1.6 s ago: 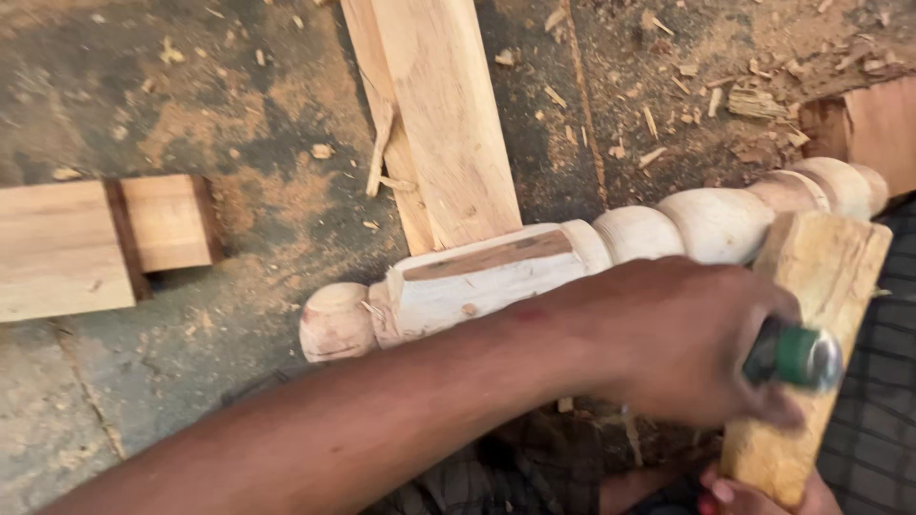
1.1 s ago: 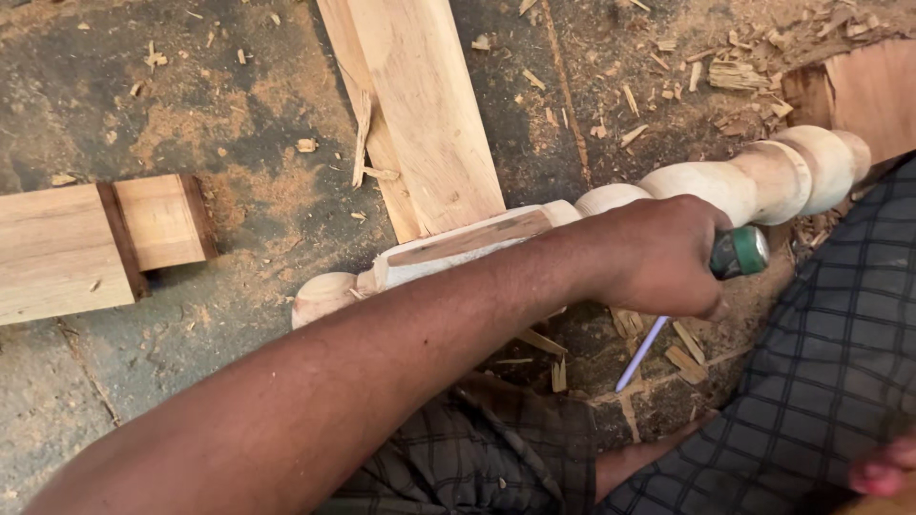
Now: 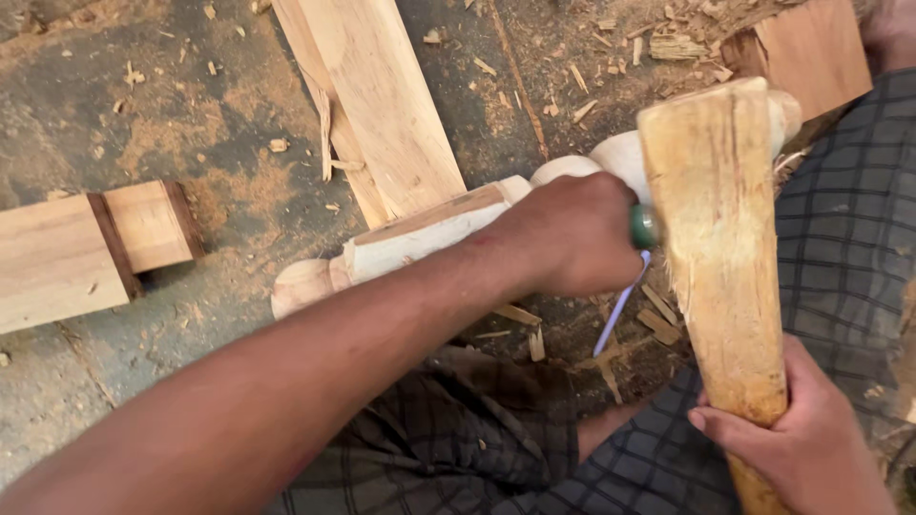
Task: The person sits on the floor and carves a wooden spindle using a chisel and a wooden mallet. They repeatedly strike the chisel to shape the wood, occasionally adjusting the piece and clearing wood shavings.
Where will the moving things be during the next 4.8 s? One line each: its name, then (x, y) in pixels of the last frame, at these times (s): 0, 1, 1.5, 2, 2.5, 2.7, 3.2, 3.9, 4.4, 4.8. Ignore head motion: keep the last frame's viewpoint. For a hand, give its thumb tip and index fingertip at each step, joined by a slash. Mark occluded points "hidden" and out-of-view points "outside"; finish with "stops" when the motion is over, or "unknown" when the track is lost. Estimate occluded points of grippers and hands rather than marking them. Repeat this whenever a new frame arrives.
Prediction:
narrow green-handled chisel: (640, 226) (448, 309) (435, 309) (380, 245) (554, 265) (571, 230) (600, 192) (667, 193) (516, 290) (770, 218)
wooden club mallet: (723, 286) (667, 353) (649, 364) (658, 357) (660, 366) (681, 367) outside (669, 365) (612, 399) (619, 406)
left hand: (652, 271)/(625, 259) (516, 333)/(495, 329) (502, 336)/(470, 318) (490, 227)/(424, 199) (633, 306)/(591, 263) (619, 271)/(577, 254) (639, 261)/(612, 215) (656, 243)/(676, 190) (626, 337)/(559, 327) (616, 199)/(561, 172)
right hand: (704, 416)/(728, 357) (644, 434)/(663, 400) (625, 428)/(646, 394) (631, 421)/(654, 387) (631, 415)/(651, 385) (657, 425)/(674, 390) outside (656, 452)/(676, 415) (619, 443)/(669, 359) (682, 308)/(674, 298)

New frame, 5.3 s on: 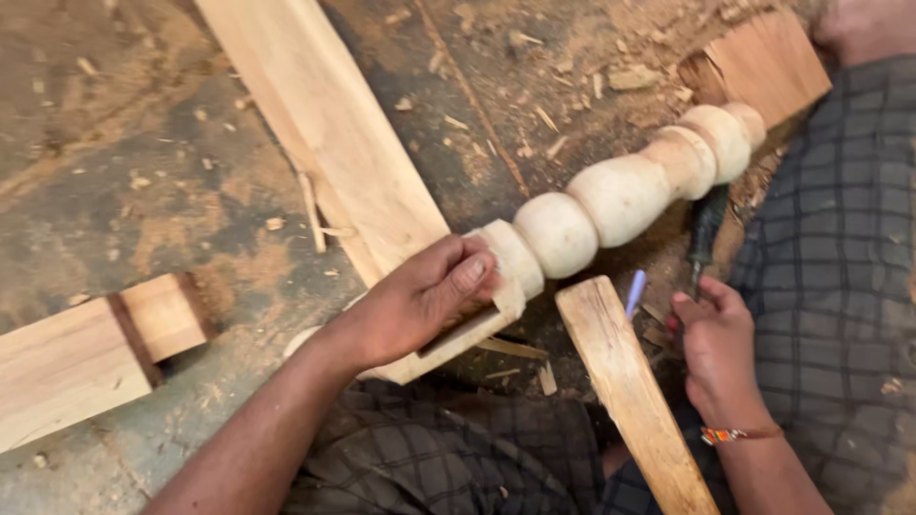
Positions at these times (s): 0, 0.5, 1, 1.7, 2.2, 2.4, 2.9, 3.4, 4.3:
wide green-handled chisel: hidden hidden (872, 453) (872, 453) (872, 453) (872, 453) (872, 453) (800, 405) (525, 267)
wooden club mallet: (631, 398) (631, 398) (631, 398) (631, 398) (631, 398) (631, 398) (631, 398) (631, 398) outside
turned wooden spindle: (537, 243) (537, 239) (551, 215) (555, 222) (578, 226) stops
left hand: (493, 259)/(501, 261) (404, 353)/(341, 281) (436, 327)/(369, 273) (410, 342)/(351, 295) (485, 240)/(452, 220) (490, 238)/(456, 218) (431, 224)/(406, 205) (475, 148)/(454, 135) (627, 360)/(582, 278)
right hand: (678, 296)/(692, 281) (610, 226)/(663, 172) (600, 185)/(683, 127) (601, 204)/(669, 153) (583, 452)/(615, 462) outside outside (781, 448)/(796, 460) (599, 447)/(669, 393)

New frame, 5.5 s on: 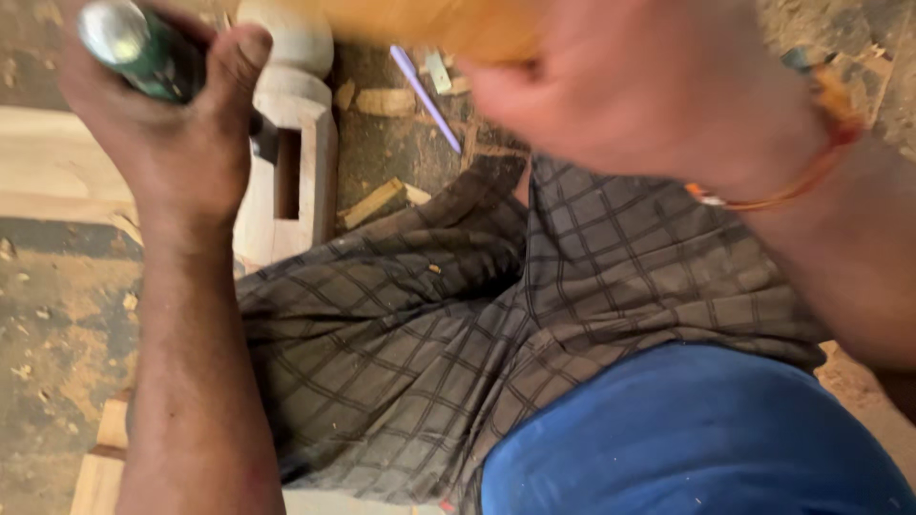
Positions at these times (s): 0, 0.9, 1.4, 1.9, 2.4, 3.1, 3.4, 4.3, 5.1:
wide green-handled chisel: (172, 72) (162, 72) (199, 84) (156, 89) (196, 126) (195, 107) (270, 143) (207, 71) (255, 59)
wooden club mallet: hidden (413, 9) outside (552, 20) (270, 62) (257, 40) (188, 50) hidden (244, 0)
left hand: (238, 55)/(183, 33) (234, 57)/(184, 56) (296, 70)/(254, 82) (229, 67)/(195, 86) (241, 63)/(211, 51) (244, 43)/(208, 57) (252, 59)/(224, 61) (282, 54)/(238, 70) (311, 61)/(287, 36)

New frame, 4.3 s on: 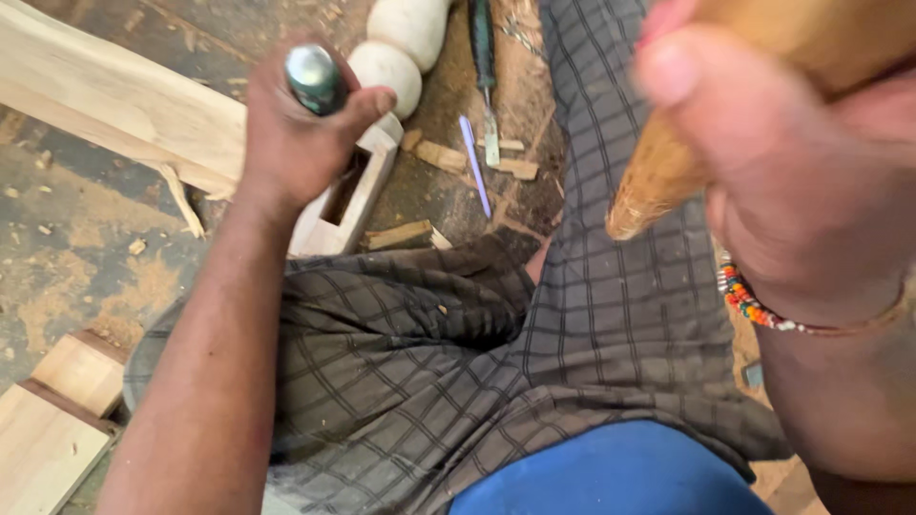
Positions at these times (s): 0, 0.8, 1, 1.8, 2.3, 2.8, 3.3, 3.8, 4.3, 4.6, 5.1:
wide green-handled chisel: (318, 86) (350, 90) (353, 77) (346, 54) (327, 66) (340, 59) (340, 73) (341, 76) (340, 73) (357, 108) (302, 79)
wooden club mallet: hidden (383, 51) outside outside outside outside outside outside outside (393, 51) outside
left hand: (388, 96)/(348, 94) (404, 108)/(390, 82) (407, 104)/(375, 54) (395, 86)/(375, 58) (398, 60)/(352, 59) (408, 84)/(362, 34) (401, 91)/(356, 60) (396, 97)/(359, 32) (396, 97)/(363, 52) (408, 108)/(383, 51) (371, 95)/(333, 90)
right hand: (668, 106)/outside (570, 164)/(564, 56) (661, 122)/outside (592, 177)/(600, 106) (615, 138)/outside (574, 138)/outside (547, 131)/(526, 7) (546, 112)/(526, 20) (571, 91)/outside (554, 186)/(542, 55) (604, 159)/outside

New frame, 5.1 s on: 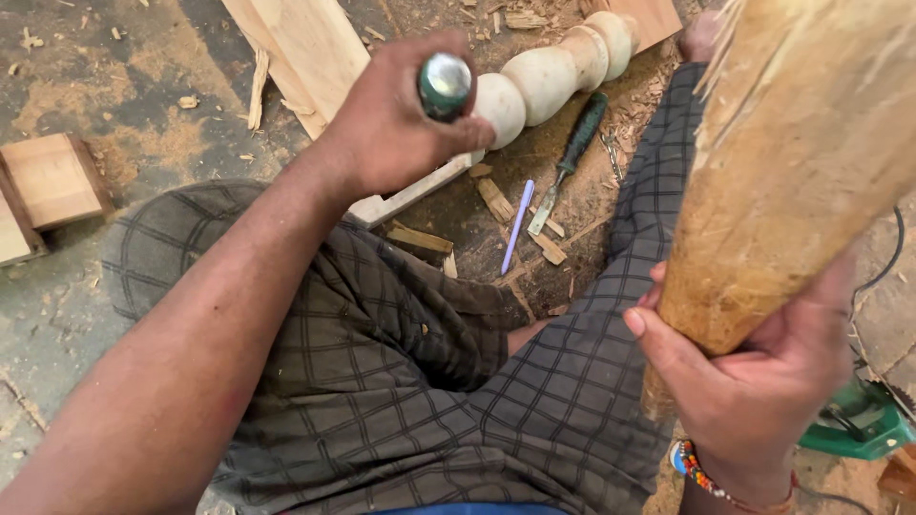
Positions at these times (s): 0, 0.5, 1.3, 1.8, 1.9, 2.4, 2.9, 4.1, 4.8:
wide green-handled chisel: (444, 89) (457, 102) (435, 116) (411, 122) (412, 118) (418, 93) (439, 115) hidden (427, 110)
wooden club mallet: (784, 179) (748, 175) (692, 173) (529, 137) (454, 120) outside (628, 165) (461, 130) (582, 124)
left hand: (487, 136)/(461, 113) (487, 151)/(485, 108) (474, 158)/(456, 128) (461, 160)/(455, 123) (460, 158)/(466, 114) (467, 137)/(440, 119) (480, 158)/(473, 110) (466, 161)/(468, 113) (467, 156)/(466, 110)
right hand: (643, 309)/(809, 221) (633, 311)/(761, 223) (620, 319)/(756, 225) (595, 310)/(664, 211) (580, 309)/(615, 206) (737, 312)/(851, 290) (605, 308)/(734, 192) (572, 282)/(621, 177) (617, 306)/(714, 200)

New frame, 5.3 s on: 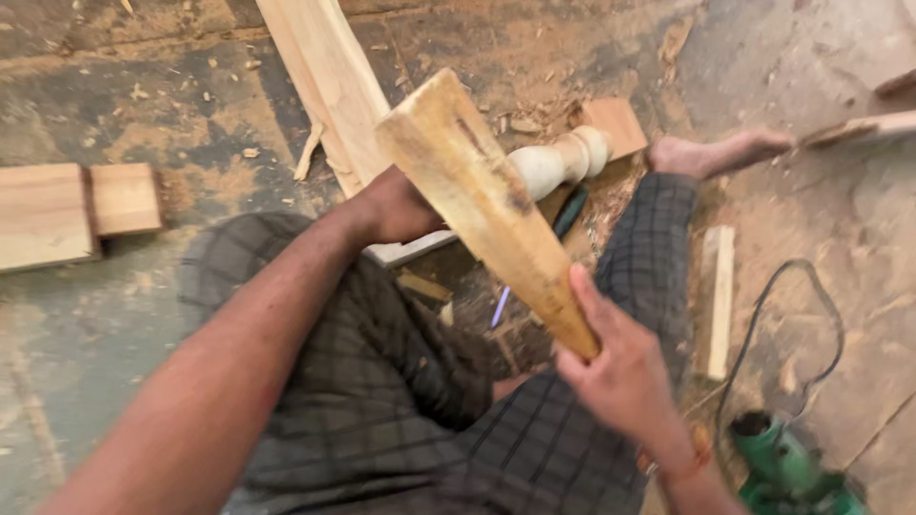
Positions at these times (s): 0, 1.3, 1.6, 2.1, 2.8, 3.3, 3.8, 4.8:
wide green-handled chisel: hidden (434, 169) (465, 188) (460, 186) (464, 193) (472, 190) (427, 153) (473, 186)
wooden club mallet: (490, 215) (553, 321) (627, 260) (568, 186) (555, 319) (550, 326) (559, 325) (537, 189)
left hand: (468, 227)/(476, 183) (467, 178)/(448, 172) (496, 212)/(480, 200) (480, 233)/(475, 207) (497, 222)/(484, 205) (493, 219)/(475, 202) (480, 177)/(465, 148) (509, 218)/(501, 188)
right hand: (559, 340)/(580, 255) (525, 407)/(534, 389) (569, 400)/(582, 377) (606, 328)/(618, 300) (533, 417)/(545, 400) (527, 421)/(536, 402) (529, 420)/(541, 401) (611, 335)/(636, 299)

